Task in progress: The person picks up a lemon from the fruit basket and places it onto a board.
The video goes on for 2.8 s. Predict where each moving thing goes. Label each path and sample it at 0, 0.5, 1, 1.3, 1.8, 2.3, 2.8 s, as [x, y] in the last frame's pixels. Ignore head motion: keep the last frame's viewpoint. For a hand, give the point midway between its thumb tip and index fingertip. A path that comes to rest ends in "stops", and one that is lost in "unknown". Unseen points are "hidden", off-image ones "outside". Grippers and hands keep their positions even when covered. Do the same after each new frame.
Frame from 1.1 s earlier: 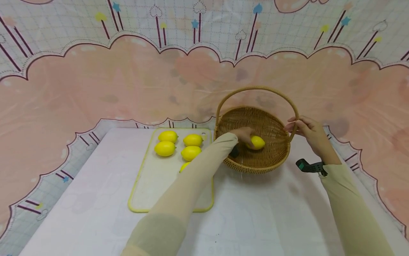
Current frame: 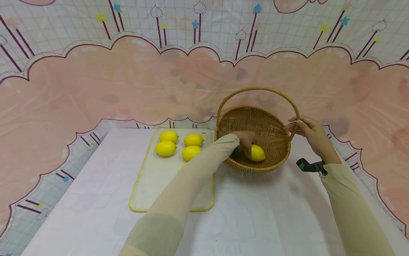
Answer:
yellow lemon: [256, 153] [262, 138] [235, 132] [202, 138] [165, 152] [161, 165] [162, 168]
left hand: [251, 151] [257, 139] [230, 133] [198, 138] [161, 153] [157, 164] [159, 166]
right hand: [286, 121] [288, 120] [287, 124] [286, 133] [284, 131] stops

